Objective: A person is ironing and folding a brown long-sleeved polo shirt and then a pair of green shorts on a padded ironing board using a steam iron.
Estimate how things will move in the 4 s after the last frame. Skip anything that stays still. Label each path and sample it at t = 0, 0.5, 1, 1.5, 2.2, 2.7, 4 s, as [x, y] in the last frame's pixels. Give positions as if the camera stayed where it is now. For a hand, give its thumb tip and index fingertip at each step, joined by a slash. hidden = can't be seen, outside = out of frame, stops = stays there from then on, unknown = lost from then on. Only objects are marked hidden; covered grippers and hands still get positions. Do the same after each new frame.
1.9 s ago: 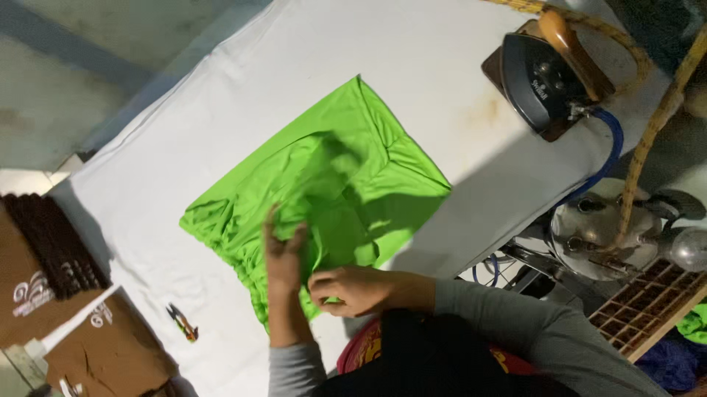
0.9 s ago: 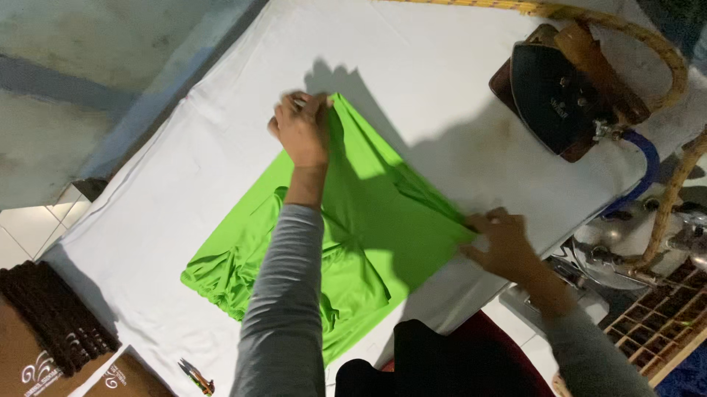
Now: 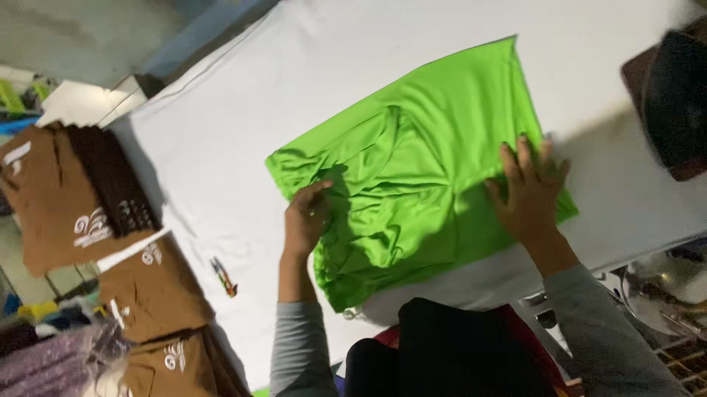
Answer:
green shorts: [425, 176] [429, 178] [438, 191] [460, 184] [434, 185] [414, 183] [413, 185]
left hand: [329, 200]/[326, 187] [339, 175]/[337, 169] [428, 115]/[438, 90] [469, 31]/[472, 45] [333, 178]/[317, 165] [285, 185]/[259, 178] [293, 192]/[277, 182]
right hand: [486, 187]/[499, 154] [394, 262]/[394, 265] [513, 270]/[520, 256] [517, 273]/[518, 267] [565, 166]/[566, 165] [502, 66]/[505, 56] [505, 62]/[522, 35]

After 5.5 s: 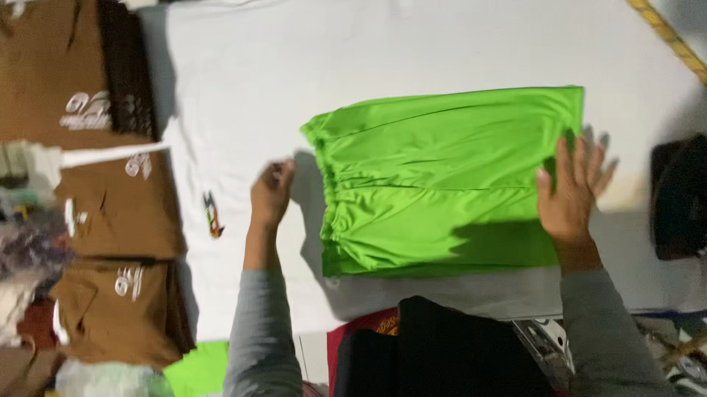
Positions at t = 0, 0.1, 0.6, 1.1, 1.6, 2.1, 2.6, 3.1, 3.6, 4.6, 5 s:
left hand: [293, 170]/[293, 175] [303, 224]/[302, 226] [341, 270]/[338, 263] [338, 254]/[328, 245] [336, 258]/[325, 241] [330, 257]/[318, 243] [333, 262]/[320, 249] [326, 153]/[312, 132] [320, 126]/[313, 128] [350, 196]/[334, 168] [361, 238]/[339, 206]
right hand: [540, 174]/[562, 138] [536, 195]/[552, 168] [357, 273]/[346, 252] [358, 264]/[342, 247] [391, 282]/[376, 257] [557, 259]/[558, 261] [561, 251]/[567, 248] [559, 122]/[566, 105] [547, 127]/[559, 104] [552, 150]/[570, 118] [536, 195]/[557, 166]

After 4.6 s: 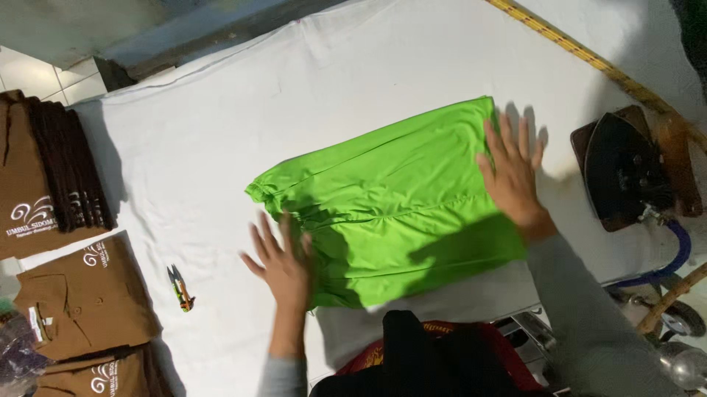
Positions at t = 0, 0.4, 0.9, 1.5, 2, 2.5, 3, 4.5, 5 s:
green shorts: [392, 207] [392, 207] [392, 207] [392, 207] [382, 217] [388, 217] [391, 211] [391, 205] [404, 218]
black steam iron with wooden handle: [626, 171] [626, 171] [626, 160] [609, 171] [424, 182] [355, 180] [513, 100] [311, 252] [317, 258]
left hand: [305, 240]/[284, 216] [328, 276]/[300, 249] [329, 271]/[300, 248] [287, 275]/[263, 250] [265, 192]/[259, 192] [256, 191]/[257, 198] [278, 244]/[253, 237] [308, 311]/[288, 303] [294, 314]/[273, 307]
right hand: [477, 158]/[487, 126] [479, 199]/[489, 170] [647, 164]/[668, 160] [623, 182]/[634, 156] [428, 187]/[421, 174] [357, 192]/[350, 174] [537, 98]/[541, 92] [300, 264]/[306, 247] [314, 269]/[319, 261]

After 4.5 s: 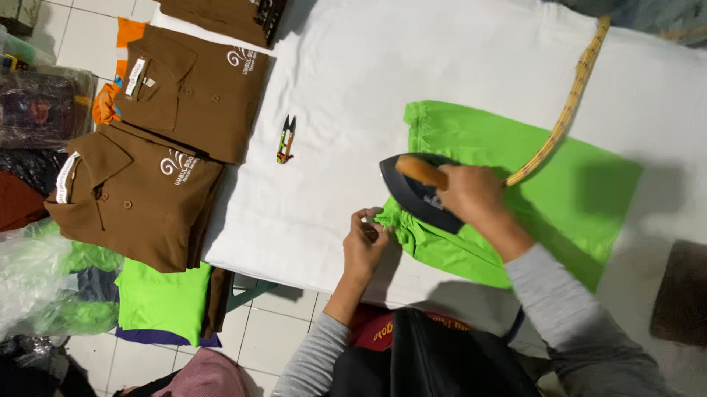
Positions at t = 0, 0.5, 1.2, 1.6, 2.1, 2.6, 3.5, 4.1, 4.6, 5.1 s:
green shorts: [514, 198] [522, 214] [518, 210] [518, 210] [518, 210] [518, 210] [518, 210] [518, 210] [518, 210] [504, 211]
black steam iron with wooden handle: [425, 190] [423, 198] [408, 230] [559, 292] [536, 253] [552, 236] [663, 312] outside [701, 296] [701, 296]
left hand: [391, 234]/[373, 218] [381, 228]/[363, 212] [367, 215]/[391, 195] [405, 223]/[411, 200] [428, 198]/[429, 172] [424, 196]/[426, 167] [424, 198]/[419, 168] [431, 199]/[422, 167] [430, 189]/[420, 158] [424, 140]/[426, 97]
right hand: [439, 187]/[444, 179] [442, 201]/[441, 199] [424, 256]/[426, 245] [584, 322]/[585, 314] [571, 278]/[568, 275] [581, 256]/[581, 257] [698, 333]/[696, 344] outside outside [617, 183]/[611, 155]

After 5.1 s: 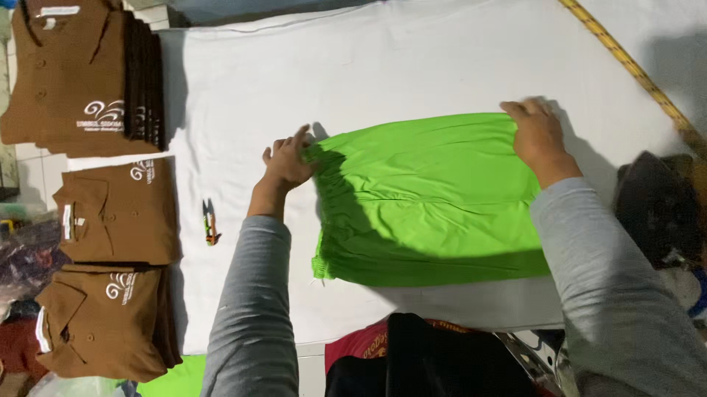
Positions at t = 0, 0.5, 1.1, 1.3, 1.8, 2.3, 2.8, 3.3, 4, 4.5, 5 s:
green shorts: [429, 201] [433, 218] [432, 227] [429, 224] [433, 228] [435, 229] [416, 225] stops
black steam iron with wooden handle: [657, 207] [657, 207] [657, 207] [657, 207] [657, 207] [657, 207] [657, 207] [657, 207] [656, 210] [454, 214] [492, 206]
left hand: [321, 171]/[308, 132] [306, 209]/[305, 192] [317, 212]/[328, 209] [366, 223]/[359, 212] [357, 225]/[349, 220] [356, 228]/[348, 225] [330, 194]/[320, 187] [370, 225]/[344, 184] [342, 219]/[323, 188] [337, 225]/[319, 198] [333, 226]/[317, 198]
right hand: [521, 134]/[503, 110] [555, 189]/[544, 177] [548, 206]/[545, 201] [516, 216]/[516, 210] [552, 214]/[549, 205] [554, 217]/[555, 216] [498, 191]/[521, 163] [499, 195]/[526, 167] [671, 220]/[696, 213] [473, 230]/[478, 186] [513, 221]/[515, 198]

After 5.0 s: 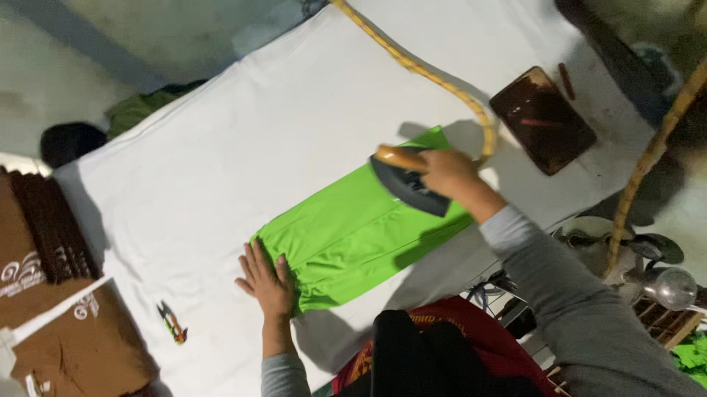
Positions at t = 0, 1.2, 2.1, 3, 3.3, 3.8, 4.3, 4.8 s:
green shorts: [359, 226] [359, 226] [338, 235] [322, 249] [322, 249] [322, 249] [322, 249] [333, 246]
black steam iron with wooden handle: [411, 179] [534, 123] [544, 120] stops
left hand: [282, 263]/[256, 246] [415, 143]/[415, 115] [301, 199]/[307, 182] [259, 250]/[248, 225] [254, 246]/[220, 232] [316, 236]/[300, 210] [351, 207]/[337, 185] [347, 184]/[337, 172]
right hand: [425, 183]/[420, 164] [581, 96]/[601, 82] [363, 284]/[352, 268] [313, 239]/[303, 210] [312, 238]/[301, 209] [385, 232]/[387, 229] [400, 291]/[404, 287] [393, 278]/[399, 272]

